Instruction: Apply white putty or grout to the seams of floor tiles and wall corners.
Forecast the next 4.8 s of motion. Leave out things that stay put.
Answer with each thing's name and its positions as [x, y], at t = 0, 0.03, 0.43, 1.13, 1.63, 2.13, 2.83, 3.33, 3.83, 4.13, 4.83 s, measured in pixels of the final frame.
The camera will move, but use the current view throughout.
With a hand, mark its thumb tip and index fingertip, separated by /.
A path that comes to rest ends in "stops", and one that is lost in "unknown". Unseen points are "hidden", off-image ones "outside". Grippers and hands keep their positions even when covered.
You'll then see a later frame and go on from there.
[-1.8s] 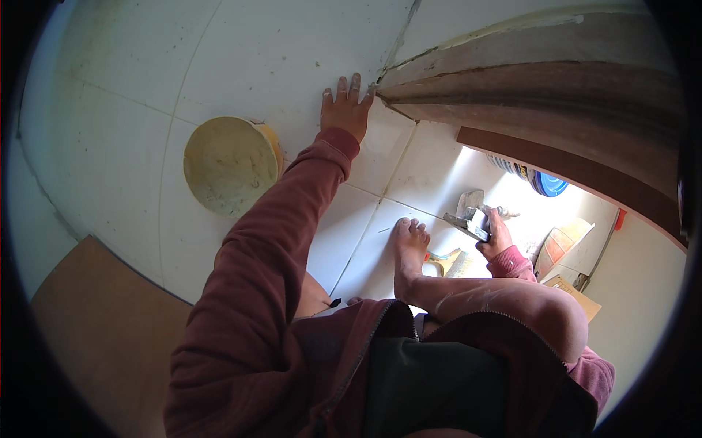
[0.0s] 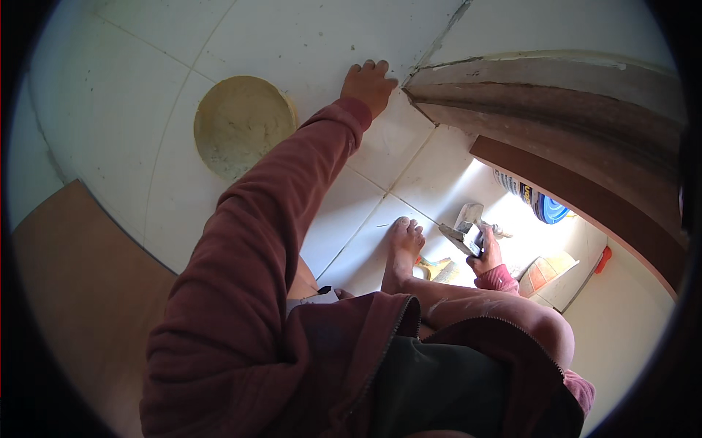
putty-stained rectangular grout float: [462, 238] [462, 239] [460, 243] [460, 244] [455, 237] [456, 233] [442, 229] [449, 238] [457, 256] stops
left hand: [383, 84]/[399, 72] [384, 82]/[400, 70] [397, 71]/[412, 63] [392, 76]/[406, 68] [374, 113]/[384, 99] [253, 149]/[261, 125] [260, 151]/[255, 143] [373, 88]/[386, 68] [382, 88]/[400, 80] [382, 85]/[405, 76] [391, 79]/[408, 78]
right hand: [467, 255]/[477, 227] [468, 255]/[477, 226] [469, 261]/[475, 232] [467, 261]/[474, 233] [465, 257]/[470, 225] [465, 251]/[470, 223] [452, 246]/[460, 222] [456, 256]/[464, 229] [463, 274]/[472, 245] stops

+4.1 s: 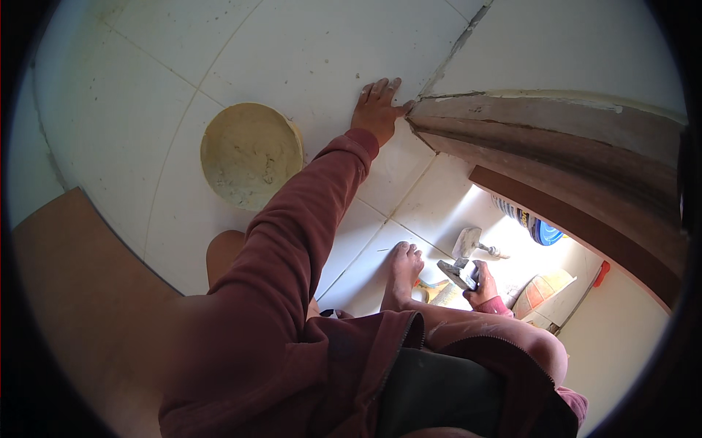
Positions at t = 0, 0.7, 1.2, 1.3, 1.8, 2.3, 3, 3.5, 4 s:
left hand: [386, 111]/[409, 103] [396, 105]/[413, 104] [399, 100]/[416, 97] [398, 99]/[415, 95] [400, 90]/[418, 88] [399, 101]/[422, 100] [395, 110]/[416, 104] [359, 140]/[374, 125] [261, 174]/[269, 153]
right hand: [463, 291]/[472, 265] [463, 291]/[472, 265] [464, 292]/[472, 265] [465, 291]/[473, 265] [463, 294]/[472, 269] [463, 294]/[472, 268] [464, 292]/[471, 265] [458, 289]/[465, 263] [461, 276]/[468, 249]

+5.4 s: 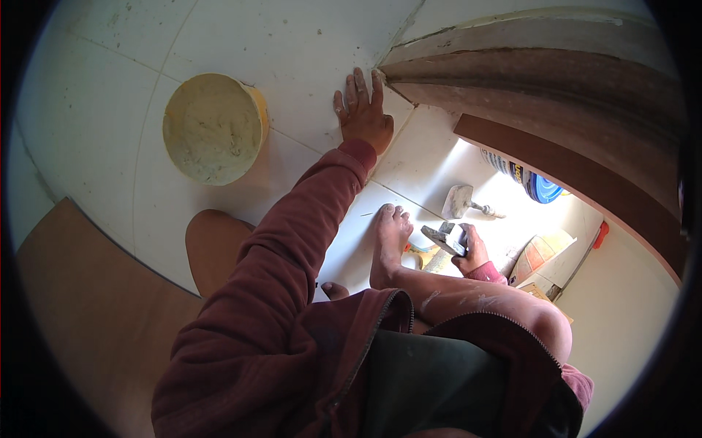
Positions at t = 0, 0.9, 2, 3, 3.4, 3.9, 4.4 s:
left hand: [383, 116]/[373, 77] [386, 108]/[371, 73] [356, 88]/[372, 68] [382, 114]/[381, 78] stops

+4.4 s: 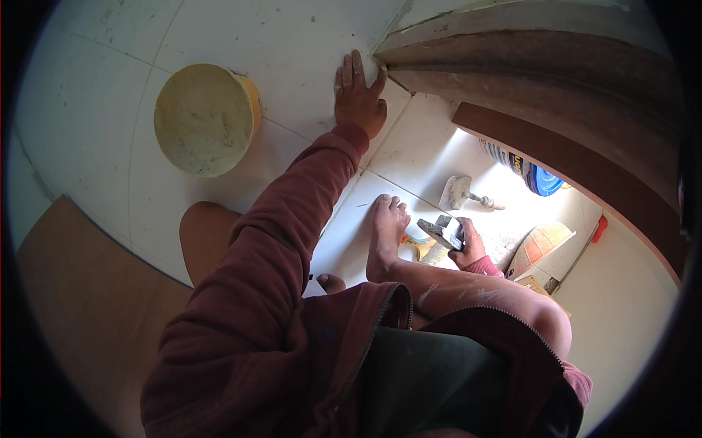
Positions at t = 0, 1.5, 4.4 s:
left hand: [375, 98]/[381, 68] [294, 132]/[277, 105] [394, 104]/[371, 67]

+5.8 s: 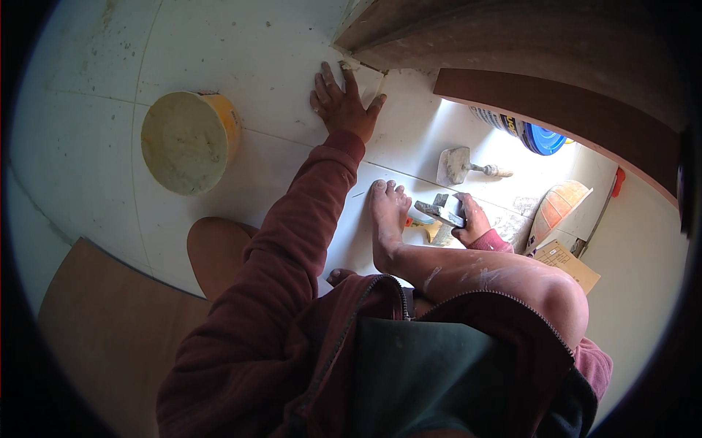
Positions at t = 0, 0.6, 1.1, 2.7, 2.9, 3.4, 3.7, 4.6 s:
left hand: [380, 98]/[342, 68] [390, 106]/[348, 77] [383, 89]/[339, 59] [382, 99]/[338, 76] [404, 92]/[357, 68] [391, 107]/[344, 76] [399, 105]/[356, 71] [295, 156]/[239, 128]

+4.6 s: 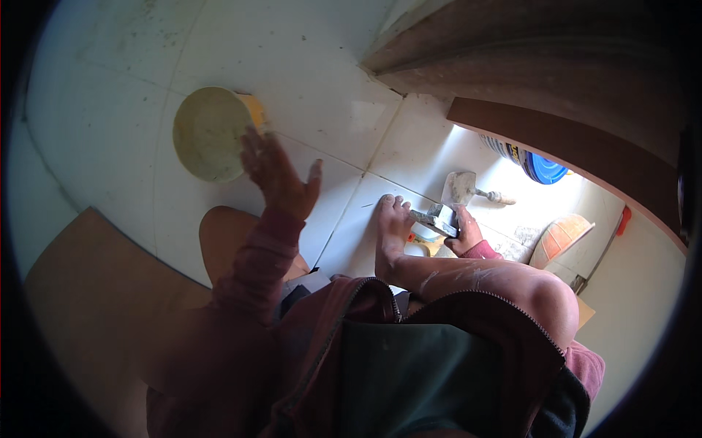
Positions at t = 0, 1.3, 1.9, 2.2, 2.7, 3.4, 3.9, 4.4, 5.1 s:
putty-stained rectangular grout float: [435, 220] hidden [584, 214] [539, 193] [537, 202] [522, 195] [516, 210] [517, 213] [518, 216]
left hand: [315, 161]/[269, 128] [247, 190]/[231, 169] [240, 217]/[213, 197] [259, 222]/[251, 195] [212, 165]/[207, 152] [357, 129]/[356, 98] [377, 103]/[374, 84] [378, 101]/[374, 84] [389, 103]/[383, 82]
right hand: [445, 239]/[450, 208] [422, 206]/[405, 204] [581, 223]/[592, 205] [542, 209]/[542, 181] [536, 218]/[539, 194] [524, 212]/[528, 187] [516, 221]/[524, 202] [517, 225]/[525, 206] [518, 226]/[527, 209]

